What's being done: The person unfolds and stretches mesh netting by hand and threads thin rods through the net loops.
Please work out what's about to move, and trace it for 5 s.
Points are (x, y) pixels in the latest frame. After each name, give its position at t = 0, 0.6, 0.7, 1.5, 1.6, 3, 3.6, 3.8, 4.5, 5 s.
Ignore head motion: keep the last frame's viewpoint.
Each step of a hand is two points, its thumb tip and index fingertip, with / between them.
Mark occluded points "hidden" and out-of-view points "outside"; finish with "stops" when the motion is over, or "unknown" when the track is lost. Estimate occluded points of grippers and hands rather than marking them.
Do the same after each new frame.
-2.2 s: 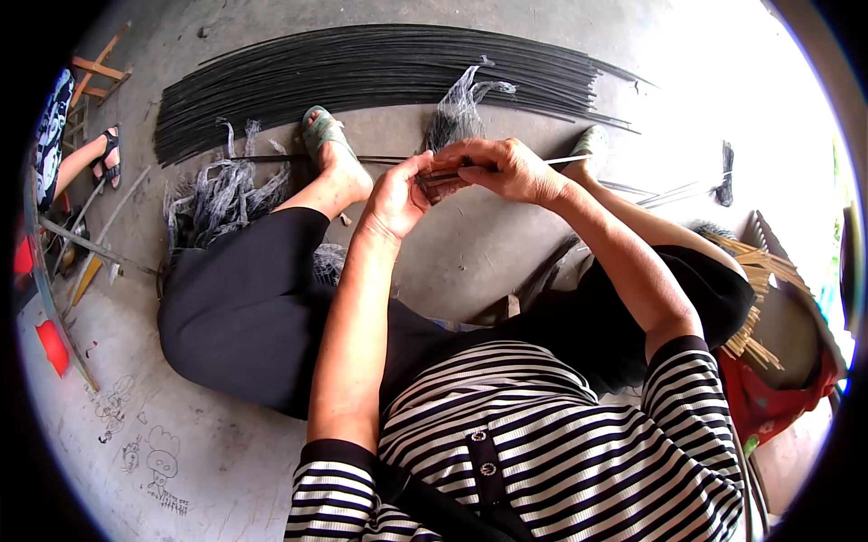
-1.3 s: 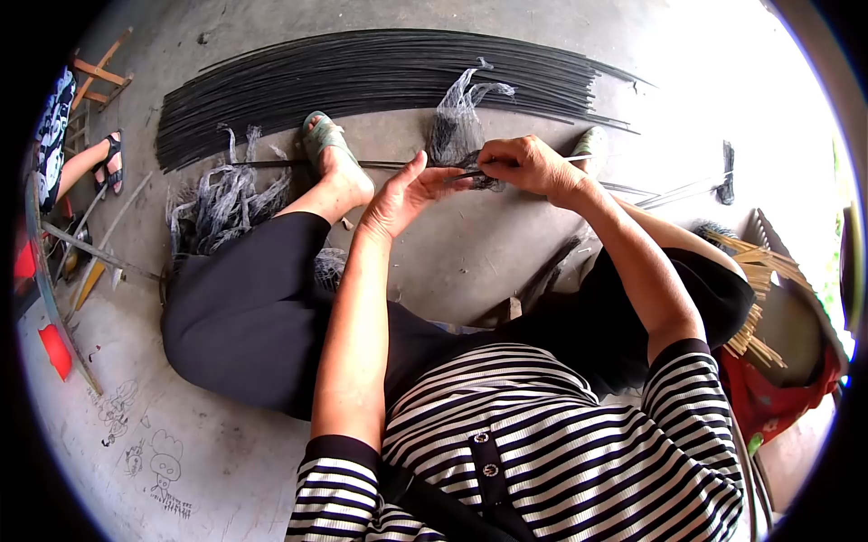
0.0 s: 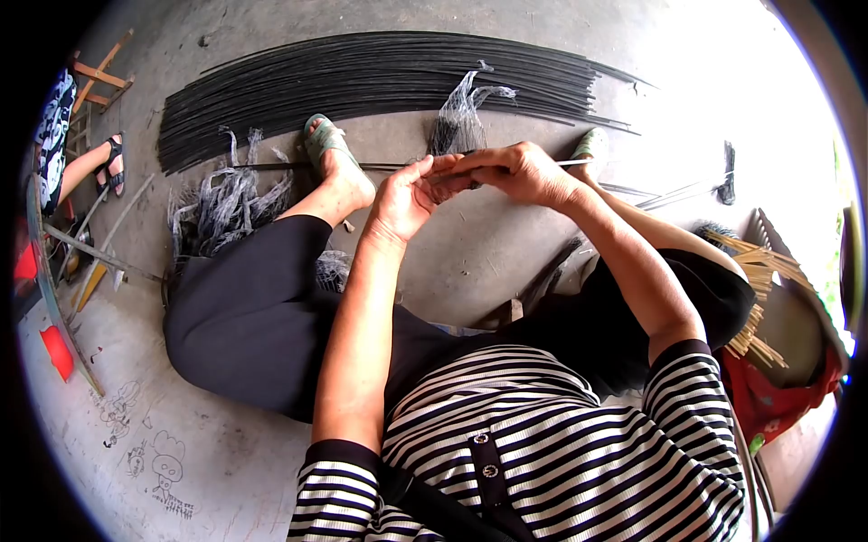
black mesh net with white end: (458, 138) (459, 140) (456, 132) (463, 145) (464, 146) (452, 165) (474, 77) outside (789, 175) (734, 197)
thin black rod: (522, 167) (522, 160) (542, 164) (520, 157) (521, 159) (481, 175) (517, 69) outside (811, 222) (729, 219)
thin black rod: (380, 167) (380, 167) (380, 167) (380, 167) (380, 167) (389, 165) (399, 66) outside (827, 255) (717, 241)
left hand: (426, 156)/(459, 159) (427, 153)/(460, 160) (422, 155)/(453, 160) (425, 155)/(460, 161) (428, 156)/(463, 162) (139, 150)/(113, 130) (197, 124)/(187, 94) (244, 103)/(232, 69) (416, 91)/(401, 52) (416, 90)/(402, 57)
right hand: (479, 174)/(464, 162) (484, 164)/(470, 154) (466, 178)/(451, 166) (485, 165)/(473, 158) (487, 166)/(477, 160) (490, 175)/(490, 169) (521, 78)/(530, 79) outside (723, 164)/(705, 173) (704, 203)/(705, 205)

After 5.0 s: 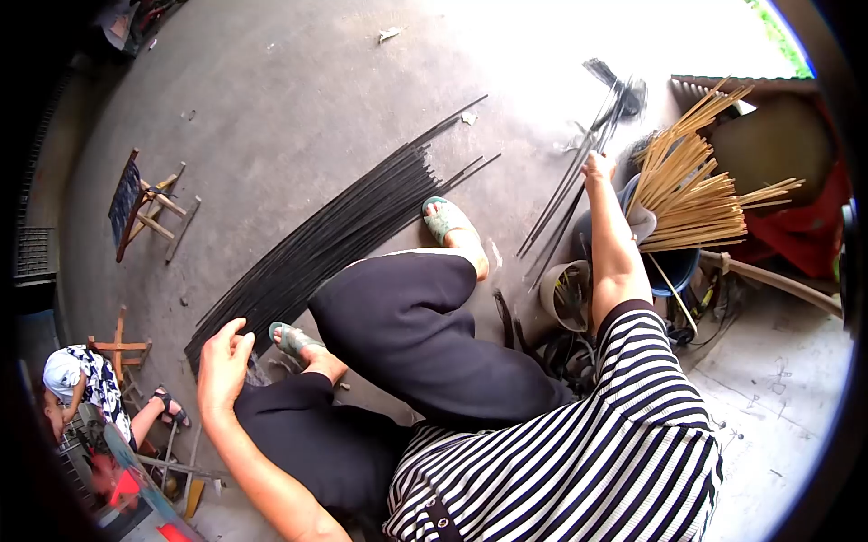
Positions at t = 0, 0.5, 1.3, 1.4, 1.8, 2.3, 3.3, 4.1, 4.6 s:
black mesh net with white end: (610, 111) (588, 136) stops
black mesh net with white end: (506, 314) (506, 314) (512, 294) (509, 287) (439, 338) (173, 439) (296, 344) (175, 373) (169, 368)
thin black rod: (576, 196) (510, 263) stops
left hand: (249, 338)/(241, 321) (256, 334)/(248, 315) (251, 374)/(246, 357) (253, 379)/(246, 364) (368, 390)/(328, 329) (187, 446)/(177, 440) (257, 474)/(253, 469) (182, 349)/(188, 350) (177, 342)/(184, 342)
right hand: (588, 149)/(593, 148) (577, 173)/(589, 157) (499, 321)/(511, 319) (500, 313)/(509, 313) (458, 292)/(450, 298) unknown

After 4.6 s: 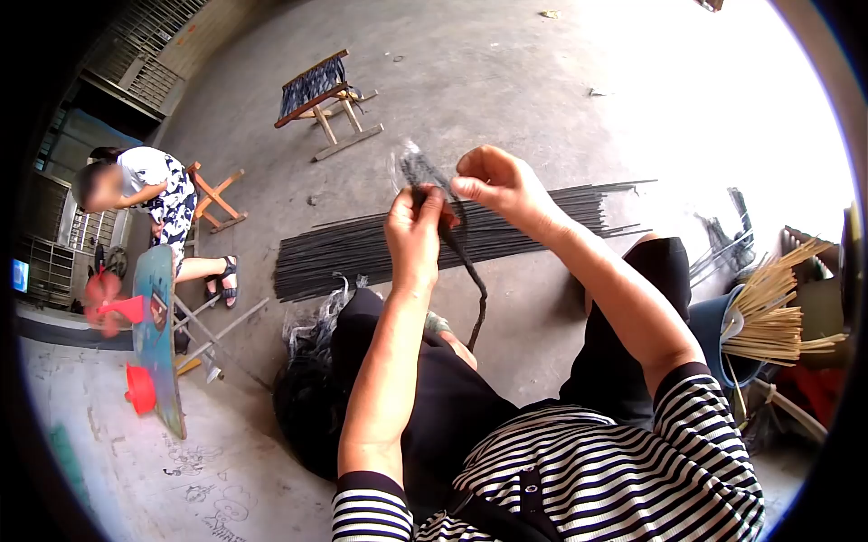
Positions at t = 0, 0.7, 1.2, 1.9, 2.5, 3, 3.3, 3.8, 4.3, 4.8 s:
black mesh net with white end: (434, 196) (441, 187) (456, 202) (477, 202) (434, 179) (430, 189) (444, 180) (403, 185) (388, 217) (381, 245)
left hand: (440, 188)/(445, 193) (467, 211)/(457, 190) (380, 184)/(392, 184) (468, 209)/(464, 188) (449, 179)/(448, 184) (404, 188)/(420, 187) (468, 209)/(465, 191) (424, 182)/(426, 189) (354, 195)/(364, 200) (351, 195)/(369, 207)
right hand: (458, 179)/(463, 176) (484, 144)/(475, 155) (523, 129)/(514, 138) (498, 134)/(495, 144) (459, 185)/(467, 165) (487, 140)/(475, 154) (475, 150)/(466, 169) (443, 207)/(441, 202) (485, 145)/(488, 157) (443, 244)/(462, 231)

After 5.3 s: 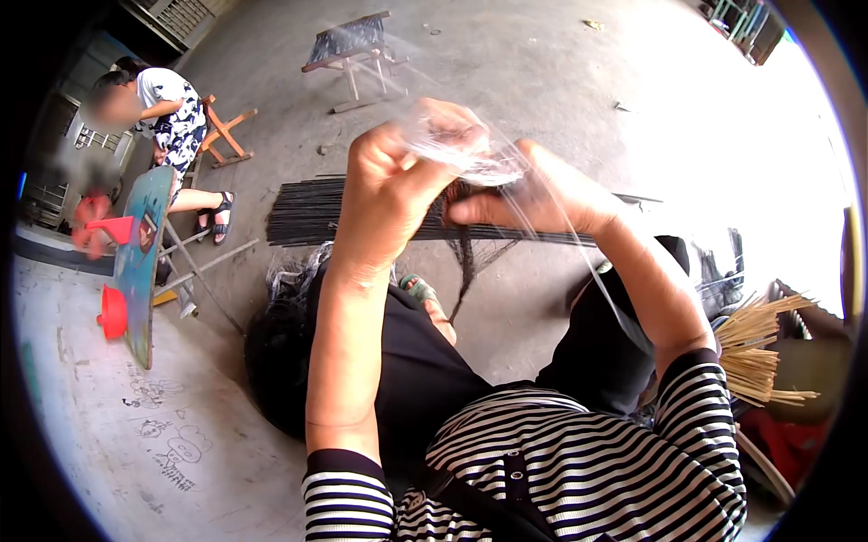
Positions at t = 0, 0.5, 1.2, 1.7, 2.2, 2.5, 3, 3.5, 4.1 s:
black mesh net with white end: (458, 196) (495, 153) (493, 161) (486, 160) (467, 173) (460, 178) (442, 194) (380, 185) (432, 160)
left hand: (469, 145)/(466, 130) (489, 215)/(490, 216) (494, 215)/(495, 220) (498, 206)/(499, 209) (486, 204)/(485, 206) (477, 202)/(478, 206) (456, 200)/(460, 203) (402, 199)/(411, 201) (440, 181)/(447, 184)
right hand: (464, 215)/(467, 192) (548, 118)/(536, 102) (535, 130)/(528, 125) (523, 145)/(521, 115) (502, 162)/(503, 174) (486, 189)/(493, 200) (474, 193)/(482, 201) (523, 213)/(522, 211) (510, 176)/(509, 172)

